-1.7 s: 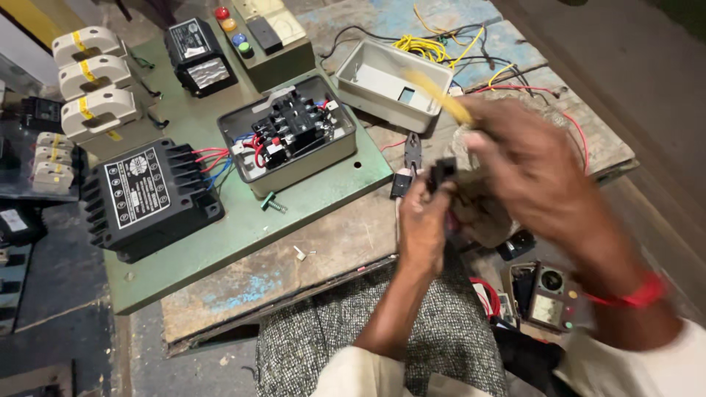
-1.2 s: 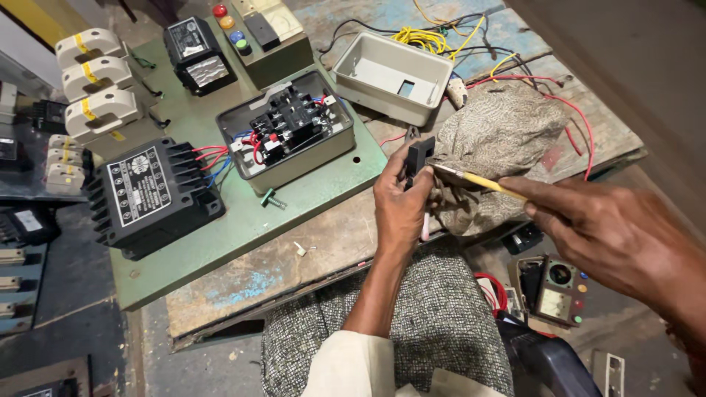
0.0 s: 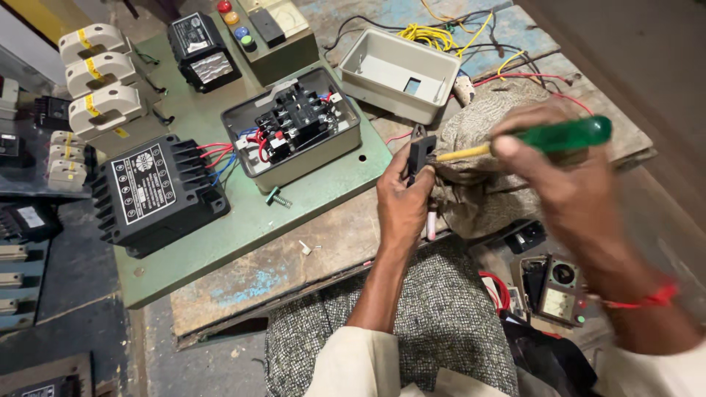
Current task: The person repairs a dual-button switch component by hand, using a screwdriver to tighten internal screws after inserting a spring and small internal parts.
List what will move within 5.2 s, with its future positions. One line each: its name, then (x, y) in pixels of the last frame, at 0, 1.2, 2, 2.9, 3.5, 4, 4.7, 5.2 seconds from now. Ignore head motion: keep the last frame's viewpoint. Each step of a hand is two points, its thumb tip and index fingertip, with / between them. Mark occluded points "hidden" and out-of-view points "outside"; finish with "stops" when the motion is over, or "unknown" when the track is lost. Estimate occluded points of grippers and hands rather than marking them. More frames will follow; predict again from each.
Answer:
green-handled screwdriver with yellow shaft: (513, 143) (507, 183) (483, 211) (530, 191) (549, 190) (537, 184) (531, 185) (480, 221)
grey-brown woven rag: (496, 154) (513, 145) (520, 140) (514, 140) stops
right hand: (502, 145)/(500, 142) (464, 159)/(454, 151) (454, 178)/(448, 165) (484, 158)/(468, 149) (502, 156)/(485, 152) (490, 154)/(476, 148) (491, 154)/(476, 148) (460, 179)/(451, 167)

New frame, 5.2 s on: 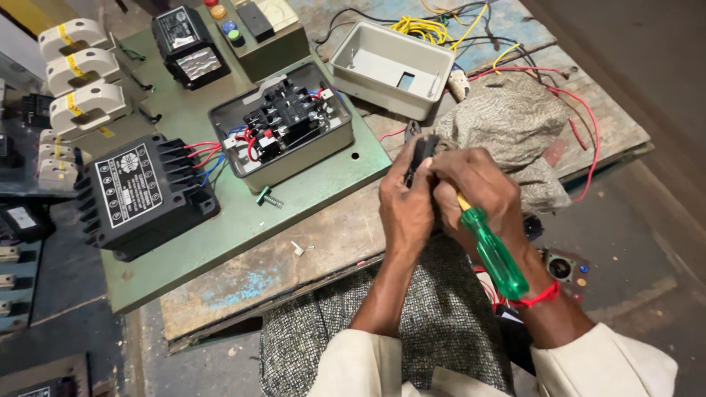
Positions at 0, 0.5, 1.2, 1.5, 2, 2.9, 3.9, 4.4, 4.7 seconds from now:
black switch housing with red button: (420, 163) (430, 159) (432, 157) (430, 146) (415, 159) (412, 168) (427, 172) (431, 168) (437, 171)
green-handled screwdriver with yellow shaft: (472, 218) (560, 136) (501, 187) (514, 165) (590, 162) (506, 197) (553, 182) (548, 199) (529, 202)
left hand: (430, 158)/(422, 133) (436, 161)/(430, 132) (431, 158)/(427, 134) (430, 148)/(423, 118) (395, 147)/(405, 124) (397, 163)/(400, 132) (424, 163)/(425, 137) (438, 165)/(429, 131) (439, 173)/(433, 136)
right hand: (452, 176)/(442, 164) (502, 130)/(489, 122) (460, 161)/(450, 159) (469, 153)/(458, 150) (528, 135)/(518, 128) (468, 146)/(469, 134) (497, 137)/(474, 147) (494, 146)/(476, 150) (479, 145)/(464, 154)

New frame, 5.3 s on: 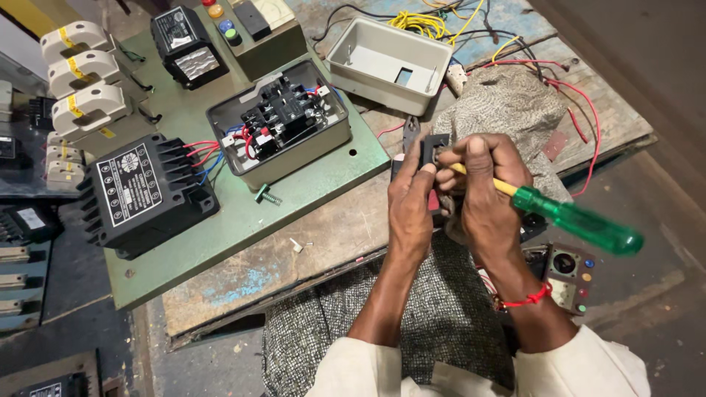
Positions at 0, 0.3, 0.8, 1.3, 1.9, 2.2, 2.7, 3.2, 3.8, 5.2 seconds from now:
black switch housing with red button: (432, 170) (434, 171) (432, 170) (429, 169) (430, 168) (432, 166) (430, 168) (436, 169) (442, 174) (451, 170)
green-handled screwdriver with yellow shaft: (524, 197) (523, 198) (533, 189) (533, 206) (519, 207) (522, 206) (545, 183) (533, 202) (543, 195) (539, 206)
left hand: (428, 168)/(425, 128) (429, 168)/(427, 129) (429, 169)/(425, 136) (427, 165)/(424, 134) (434, 167)/(431, 138) (432, 167)/(427, 139) (433, 169)/(428, 141) (437, 173)/(429, 141) (445, 176)/(438, 147) (452, 165)/(448, 132)
right hand: (477, 144)/(460, 150) (481, 143)/(462, 151) (483, 140)/(465, 149) (493, 153)/(478, 155) (480, 147)/(470, 146) (478, 147)/(470, 147) (495, 143)/(481, 144) (476, 150)/(472, 142) (495, 139)/(493, 129) (502, 139)/(508, 125)

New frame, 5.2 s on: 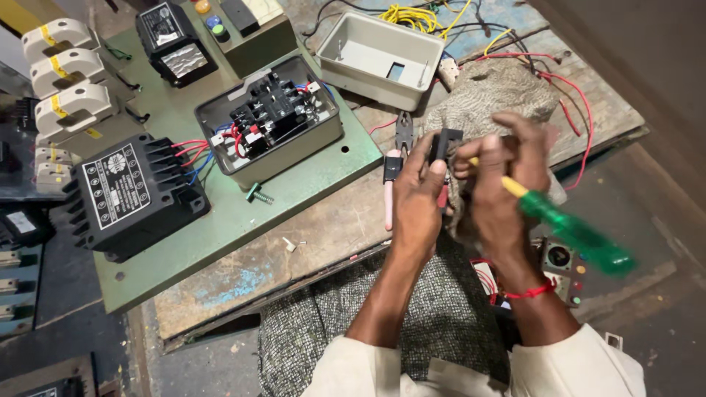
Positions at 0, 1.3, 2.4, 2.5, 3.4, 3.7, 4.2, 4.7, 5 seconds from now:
black switch housing with red button: (443, 165) (436, 159) (380, 172) (369, 178) (313, 217) (302, 236) (320, 221) (349, 202) (351, 199)
green-handled screwdriver with yellow shaft: (531, 201) (553, 181) (452, 201) (455, 196) (441, 133) (432, 140) (425, 139) stops
grey-brown woven rag: (493, 127) (493, 126) (476, 141) (475, 139) (492, 130) (492, 126) (483, 124) (475, 131) (475, 131)
left hand: (445, 160)/(440, 128) (441, 161)/(434, 130) (363, 173)/(363, 138) (350, 177)/(356, 144) (293, 215)/(297, 182) (291, 233)/(287, 202) (322, 228)/(318, 208) (346, 209)/(340, 185) (347, 209)/(338, 184)
right hand: (493, 134)/(499, 119) (494, 132)/(505, 112) (435, 188)/(436, 159) (444, 182)/(448, 164) (448, 149)/(470, 138) (453, 161)/(465, 152) (438, 201)/(439, 173) (455, 189)/(454, 178) (438, 187)/(443, 175)

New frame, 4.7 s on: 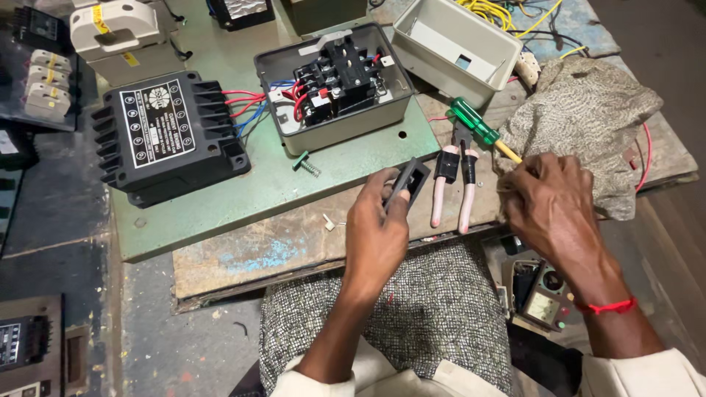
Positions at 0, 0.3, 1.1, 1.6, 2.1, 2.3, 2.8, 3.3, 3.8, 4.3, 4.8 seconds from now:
black switch housing with red button: (404, 192) (404, 191) (385, 196) (301, 208) (282, 209) (272, 213) (286, 213) (291, 225) (293, 223) (288, 222) (280, 220)
small metal coil spring: (312, 169) (312, 169) (312, 169) (312, 169) (312, 169) (312, 169) (326, 166) (336, 169) (374, 163) (410, 158) (367, 191)
left hand: (401, 198)/(395, 172) (401, 198)/(395, 171) (390, 206)/(384, 172) (305, 203)/(309, 184) (285, 202)/(285, 183) (278, 208)/(276, 191) (304, 220)/(288, 200) (302, 233)/(293, 209) (302, 244)/(291, 210) (293, 243)/(286, 207) (300, 222)/(286, 193)
right hand: (508, 199)/(507, 188) (491, 194)/(497, 183) (434, 205)/(441, 198) (382, 211)/(387, 202) (385, 188)/(382, 176) (340, 181)/(344, 161) (324, 170)/(333, 160) (335, 174)/(338, 160) (413, 146)/(411, 134) (417, 166)/(417, 153) (367, 198)/(363, 185)

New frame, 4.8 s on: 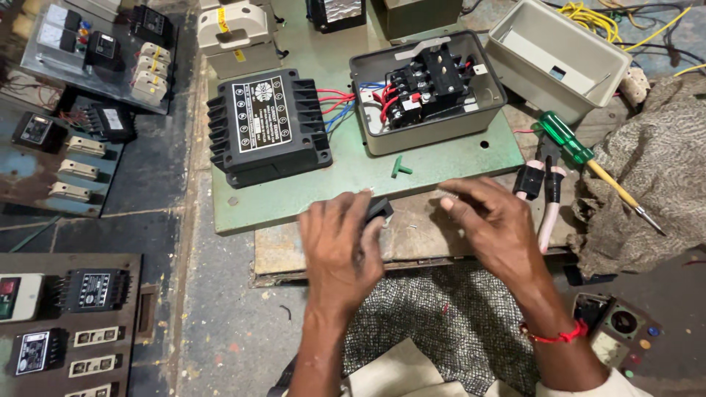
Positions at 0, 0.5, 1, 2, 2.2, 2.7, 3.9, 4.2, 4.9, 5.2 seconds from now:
black switch housing with red button: (370, 214) (358, 222) stops
small metal coil spring: (443, 195) (427, 222) (433, 227) (423, 215) (421, 213) (437, 223) (431, 222) (429, 221) hidden hidden
left hand: (376, 218)/(367, 188) (414, 226)/(428, 209) (415, 235)/(431, 214) (399, 228)/(420, 213) (401, 222)/(421, 209) (415, 228)/(438, 210) (402, 222)/(418, 208) (415, 228)/(431, 211) (406, 223)/(417, 213) (409, 220)/(428, 210)
right hand: (445, 202)/(440, 188) (444, 218)/(428, 217) (446, 228)/(431, 232) (466, 216)/(455, 217) (462, 214)/(453, 215) (466, 206)/(442, 219) (457, 206)/(450, 208) (441, 216)/(432, 219) (455, 212)/(446, 216) (459, 211)/(450, 217)

